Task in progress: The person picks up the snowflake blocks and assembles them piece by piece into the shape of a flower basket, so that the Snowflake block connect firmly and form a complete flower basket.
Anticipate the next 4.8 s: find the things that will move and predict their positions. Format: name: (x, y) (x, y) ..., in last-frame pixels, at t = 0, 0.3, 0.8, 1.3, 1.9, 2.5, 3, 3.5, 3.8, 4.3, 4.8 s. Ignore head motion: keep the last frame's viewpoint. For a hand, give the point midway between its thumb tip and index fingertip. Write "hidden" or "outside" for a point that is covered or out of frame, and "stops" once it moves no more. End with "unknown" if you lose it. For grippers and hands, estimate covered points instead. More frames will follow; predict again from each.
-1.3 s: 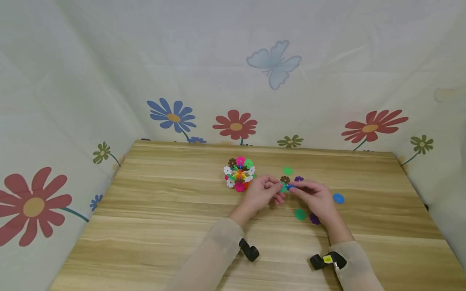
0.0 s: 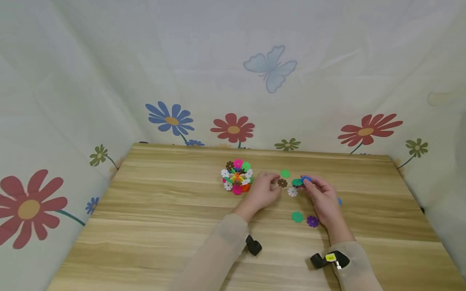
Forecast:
teal snowflake block: (297, 183) (296, 183) (292, 186) (288, 188) (290, 186) (291, 185) (291, 185) (290, 188) (291, 188) (286, 185) (274, 188)
blue snowflake block: (306, 179) (304, 180) (300, 182) (295, 184) (298, 183) (299, 182) (299, 182) (298, 184) (298, 184) (293, 182) (281, 184)
brown snowflake block: (282, 183) (282, 183) (276, 191) (280, 195) (278, 190) (281, 188) (283, 188) (284, 189) (284, 189) (279, 188) hidden
light green snowflake block: (285, 174) (285, 174) (275, 181) (275, 179) (275, 179) (275, 179) (275, 179) (275, 179) (275, 179) hidden hidden
left hand: (275, 181) (278, 182) (269, 190) (274, 193) (272, 189) (276, 187) (277, 188) (278, 189) (279, 188) (276, 183) (273, 180)
right hand: (296, 177) (295, 178) (290, 181) (287, 182) (288, 181) (290, 180) (289, 181) (288, 182) (289, 182) (289, 181) (278, 181)

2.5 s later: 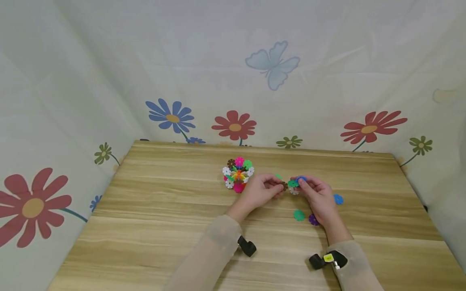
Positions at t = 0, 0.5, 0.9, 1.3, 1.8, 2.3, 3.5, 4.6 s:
teal snowflake block: (293, 184) (293, 184) (292, 186) (292, 186) (287, 184) (275, 187) (263, 181) hidden
blue snowflake block: (301, 180) (301, 181) (300, 182) (300, 182) (295, 180) (282, 183) (270, 174) (273, 178)
left hand: (278, 185) (279, 186) (280, 187) (280, 186) (278, 182) (274, 179) (265, 172) (268, 174)
right hand: (291, 178) (291, 179) (290, 181) (290, 180) (291, 179) (280, 180) stops

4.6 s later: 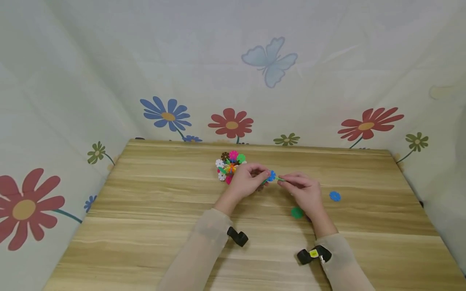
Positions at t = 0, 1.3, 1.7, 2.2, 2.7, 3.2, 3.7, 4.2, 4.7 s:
left hand: (265, 172) (270, 177) (270, 177) (267, 174) (272, 179) stops
right hand: (275, 179) (277, 183) (277, 183) (284, 181) (288, 187) (289, 188) (285, 182) stops

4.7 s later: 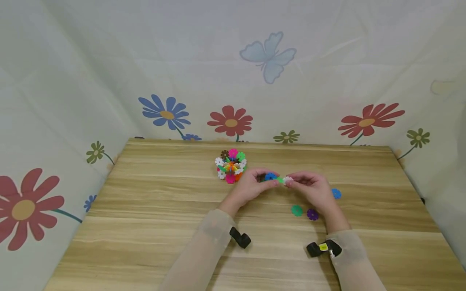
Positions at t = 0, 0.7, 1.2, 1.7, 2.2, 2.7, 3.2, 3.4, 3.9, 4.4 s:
blue snowflake block: (270, 176) (270, 176) (264, 172) (260, 171) (261, 173) (263, 178) (266, 184) stops
brown snowflake block: (261, 178) (260, 178) hidden hidden hidden hidden (256, 195) stops
white snowflake block: (288, 181) (285, 179) (280, 175) (278, 174) (280, 173) (278, 175) stops
purple snowflake block: hidden hidden (296, 180) (291, 180) (288, 177) (286, 177) stops
left hand: (273, 179) (272, 178) (268, 171) stops

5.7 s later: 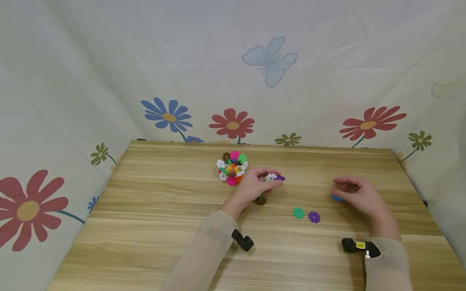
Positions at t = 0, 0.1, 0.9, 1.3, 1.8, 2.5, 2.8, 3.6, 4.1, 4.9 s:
blue snowflake block: (337, 197) (336, 196) (326, 183) (301, 176) (293, 178) (290, 176) (290, 179) (290, 184) (289, 182) (288, 178)
right hand: (324, 185) (326, 188) (317, 182) (293, 176) (286, 178) (284, 177) (283, 181) (282, 188) (282, 186) (279, 182)

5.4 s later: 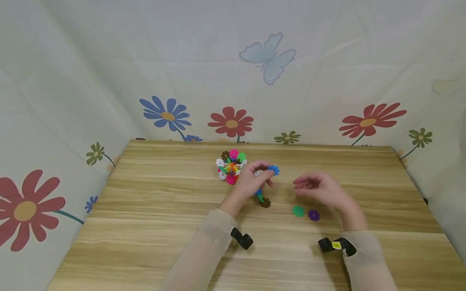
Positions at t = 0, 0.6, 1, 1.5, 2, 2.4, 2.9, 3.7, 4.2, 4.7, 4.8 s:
white snowflake block: (258, 173) hidden hidden hidden hidden hidden (262, 184) (261, 179) stops
teal snowflake block: (299, 211) (297, 206) (299, 188) (287, 176) (284, 176) (283, 175) (282, 178) (287, 175) stops
right hand: (288, 187) (288, 203) (294, 185) (283, 177) (280, 176) (279, 176) (278, 179) (283, 175) (299, 194) (307, 211) (308, 211)

